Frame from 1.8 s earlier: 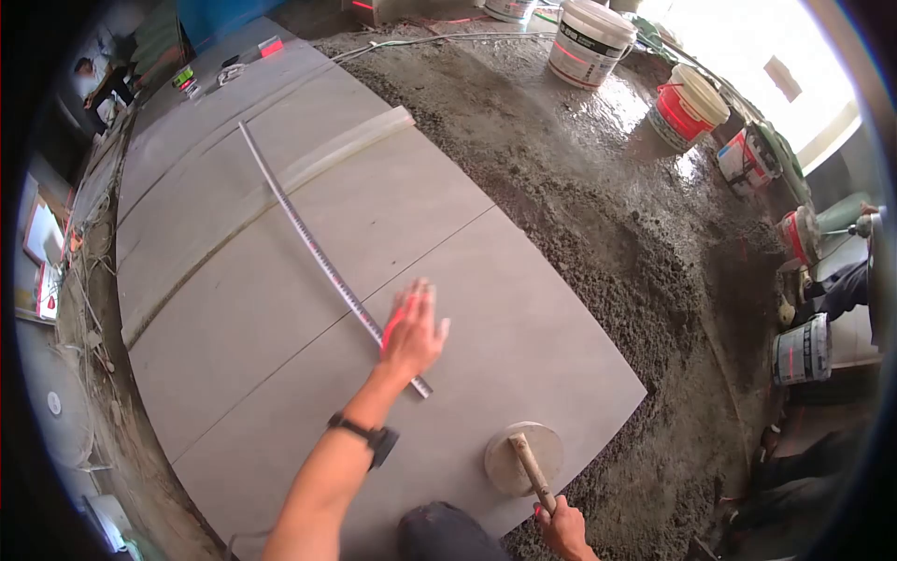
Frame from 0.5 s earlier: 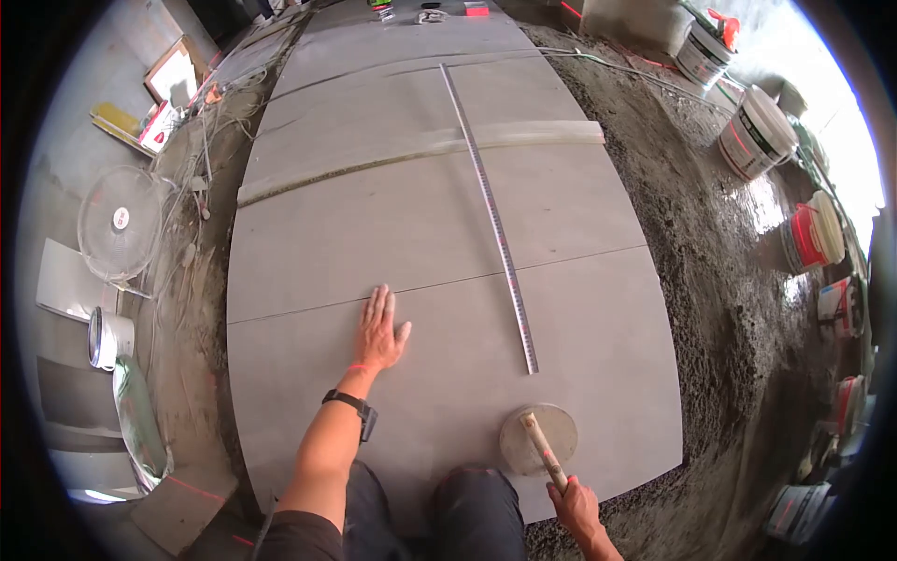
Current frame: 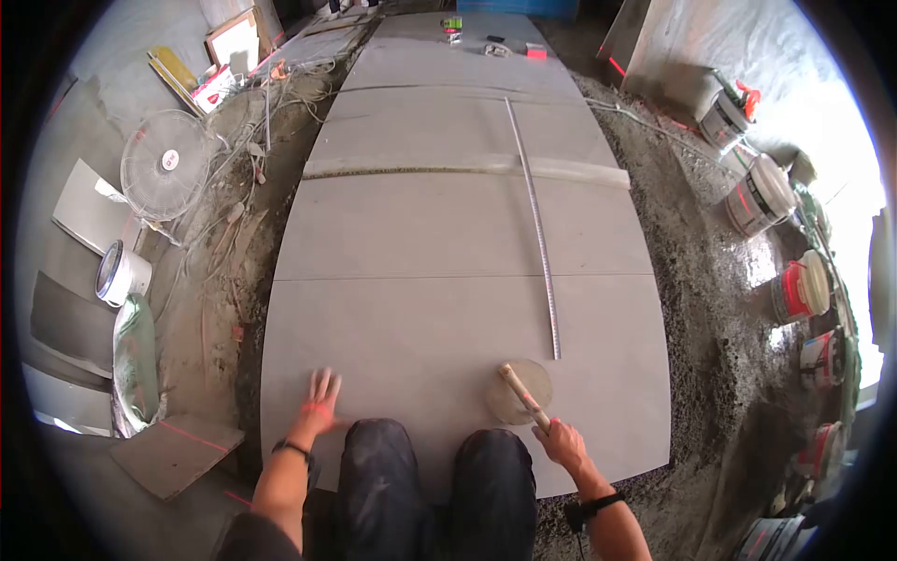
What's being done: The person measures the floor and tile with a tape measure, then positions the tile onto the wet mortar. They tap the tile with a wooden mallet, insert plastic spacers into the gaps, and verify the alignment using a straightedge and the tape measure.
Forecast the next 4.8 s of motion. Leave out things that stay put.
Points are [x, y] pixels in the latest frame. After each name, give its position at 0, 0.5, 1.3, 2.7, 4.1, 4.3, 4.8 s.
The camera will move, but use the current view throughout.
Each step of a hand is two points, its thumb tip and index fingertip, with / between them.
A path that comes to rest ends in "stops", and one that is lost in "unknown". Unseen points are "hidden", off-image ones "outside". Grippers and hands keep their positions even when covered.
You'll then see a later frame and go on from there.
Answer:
wooden mallet with round flat head: [526, 397] [523, 385] [548, 435] [572, 430] stops
metal measuring tape strip: [538, 222] [538, 222] [538, 222] [367, 527] [489, 532] [492, 531] [400, 336]
left hand: [350, 416]/[340, 374] [350, 454]/[329, 412] [352, 461]/[329, 414] [438, 523]/[428, 516] [471, 554]/[468, 546] [469, 554]/[466, 544] [442, 375]/[436, 366]
right hand: [536, 427]/[554, 432] [528, 422]/[546, 426] [562, 466]/[580, 455] [510, 500]/[509, 496] [556, 467]/[559, 465] [555, 468]/[559, 466] [599, 458]/[615, 443]

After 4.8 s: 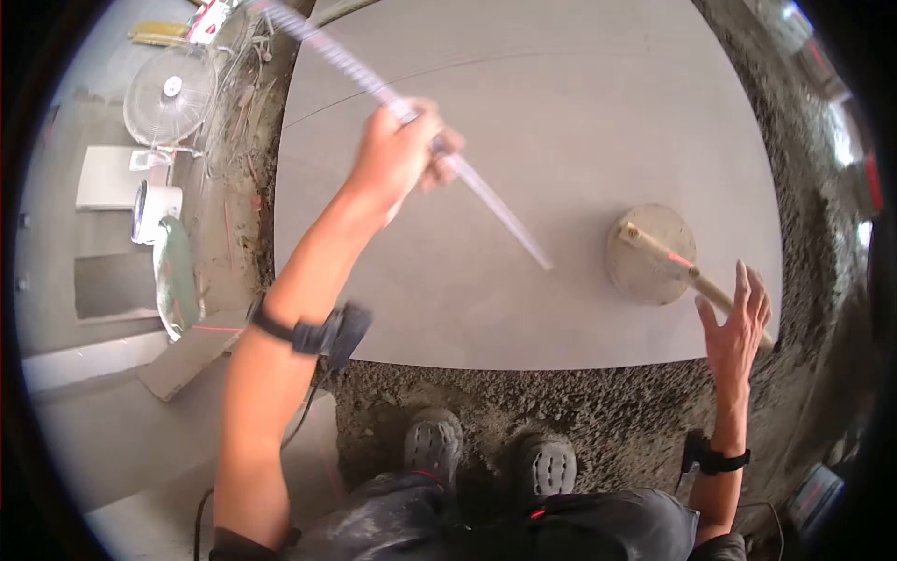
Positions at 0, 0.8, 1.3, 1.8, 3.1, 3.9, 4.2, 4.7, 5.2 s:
wooden mallet with round flat head: [667, 259] [524, 325] [475, 276] [414, 292] [427, 293] [519, 315] stops
metal measuring tape strip: [402, 112] [600, 21] [600, 21] [600, 21] [600, 21] [679, 63] [856, 283] hidden [858, 375]
left hand: [443, 114]/[438, 112] [376, 348]/[325, 321] [373, 346]/[321, 322] [374, 350]/[320, 336] [374, 351]/[342, 343] [367, 351]/[327, 332] [362, 352]/[323, 333] [356, 349]/[322, 331] [349, 348]/[320, 330]
right hand: [712, 304]/[735, 279] [578, 409]/[591, 398] [536, 375]/[558, 364] [488, 384]/[501, 365] [497, 350]/[518, 336] [696, 207]/[694, 203] [762, 332]/[759, 327] [786, 346]/[783, 351] [784, 339]/[781, 345]

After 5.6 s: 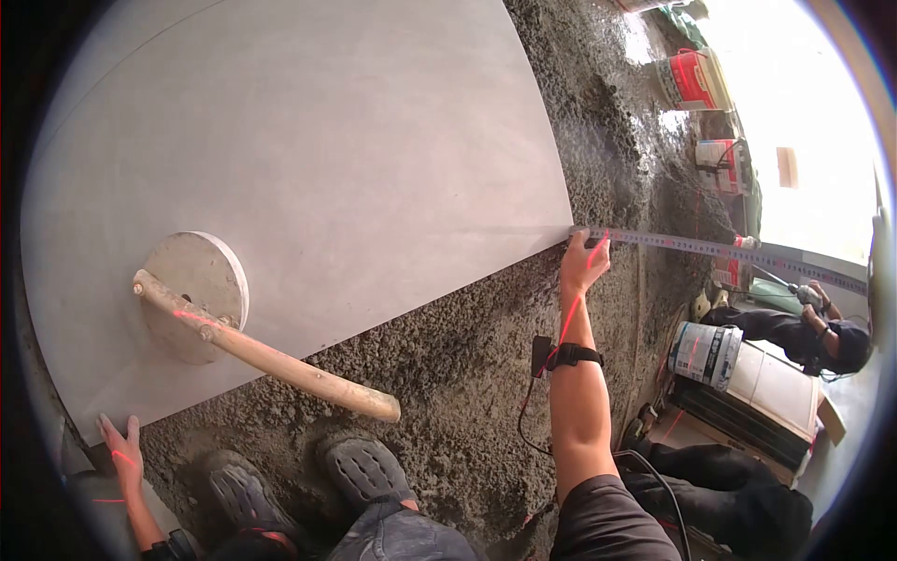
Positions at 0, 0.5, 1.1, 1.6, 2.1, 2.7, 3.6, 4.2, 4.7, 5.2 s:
metal measuring tape strip: [729, 251] [723, 245] [695, 226] [683, 218] [603, 124] hidden hidden hidden hidden hidden
left hand: [127, 420]/[100, 413] [127, 420]/[100, 414] [124, 429]/[100, 417] [124, 433]/[100, 421] [112, 387]/[107, 383] unknown
right hand: [586, 229]/[587, 236] [583, 229]/[586, 233] [581, 228]/[582, 233] [580, 226]/[583, 233] [535, 181]/[538, 179] [191, 192]/[187, 166] [422, 121]/[414, 101] [423, 123]/[416, 102] stops

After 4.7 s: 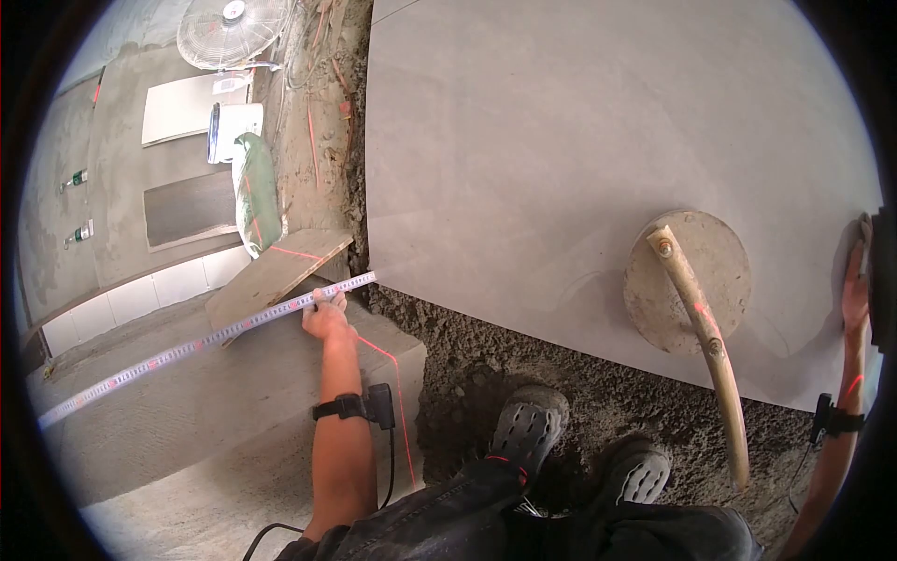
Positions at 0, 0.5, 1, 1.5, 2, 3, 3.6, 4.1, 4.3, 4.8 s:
wooden mallet with round flat head: [698, 306] [698, 306] [698, 306] [698, 306] [698, 306] [698, 306] [692, 314] hidden [869, 340] [853, 337]
metal measuring tape strip: [203, 342] [203, 339] [206, 343] [204, 345] [205, 343] [233, 336] [510, 27] outside stops
left hand: [314, 290]/[321, 291] [314, 288]/[321, 289] [314, 291]/[325, 294] [312, 291]/[321, 294] [314, 292]/[323, 296] [323, 293]/[323, 297] [470, 183]/[462, 173] [792, 120]/[782, 53] unknown
right hand: [864, 246]/[866, 222] [863, 247]/[866, 224] [864, 245]/[865, 221] [863, 243]/[865, 220] [863, 246]/[865, 222] [857, 249]/[863, 221] [691, 432]/[715, 411] [834, 429]/[834, 443] [837, 422]/[837, 438] [851, 389]/[851, 401]

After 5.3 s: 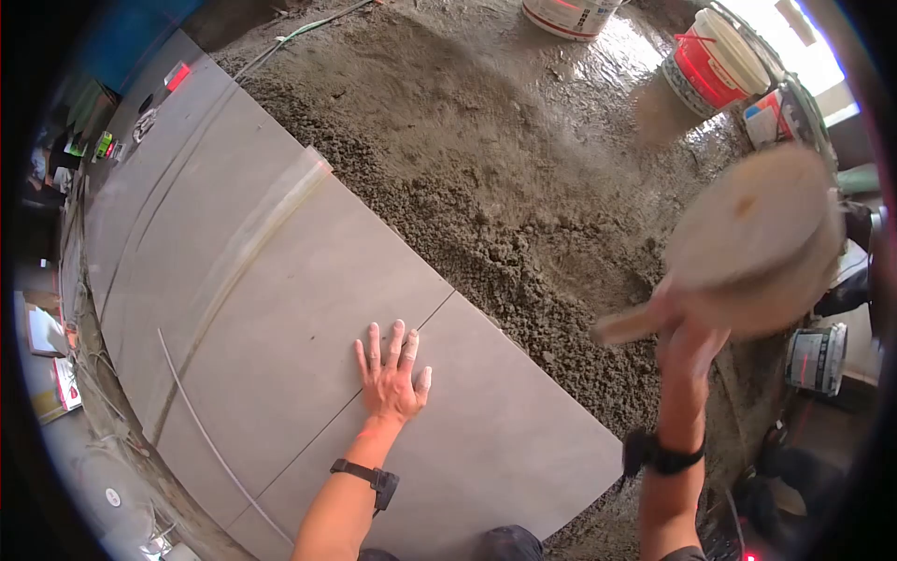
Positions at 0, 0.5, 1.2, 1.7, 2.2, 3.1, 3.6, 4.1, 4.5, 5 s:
wooden mallet with round flat head: [736, 259] [667, 176] [634, 222] [742, 205] [736, 221] [633, 254] [760, 465] [669, 507] [654, 519] [623, 490]
left hand: [426, 370]/[413, 333] [427, 372]/[409, 332] [433, 370]/[409, 331] [387, 410]/[351, 384] [372, 439]/[332, 419] [394, 409]/[350, 390] [478, 433]/[437, 412] [619, 394]/[590, 352] [534, 397]/[514, 361] [593, 453]/[593, 410]
right hand: [682, 296]/[673, 294] [630, 191]/[615, 206] [599, 219]/[597, 233] [671, 219]/[663, 219] [686, 227]/[679, 236] [603, 261]/[603, 272] [718, 458]/[709, 475] [633, 529]/[640, 526] [630, 533]/[633, 530] [611, 519]/[615, 512]

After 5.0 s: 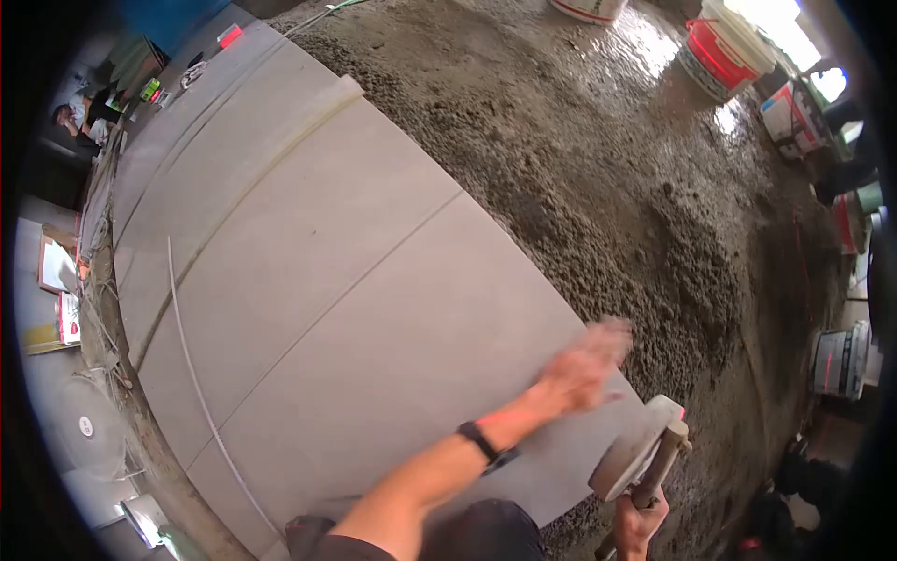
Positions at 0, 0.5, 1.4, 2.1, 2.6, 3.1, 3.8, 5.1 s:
wooden mallet with round flat head: [645, 460] [529, 366] [510, 333] [510, 333] [510, 333] [510, 333] [683, 277] [545, 383]
left hand: [611, 393]/[611, 334] [454, 243]/[440, 199] [406, 292]/[377, 252] [391, 298]/[370, 259] [387, 288]/[368, 248] [391, 291]/[372, 252] [396, 291]/[376, 254] [401, 291]/[371, 258]
right hand: [630, 494]/[635, 485] [535, 411]/[549, 406] [506, 251]/[522, 252] [460, 187]/[470, 185] [461, 195]/[469, 192] [533, 282]/[553, 293] [679, 324]/[685, 327] [577, 423]/[596, 415]

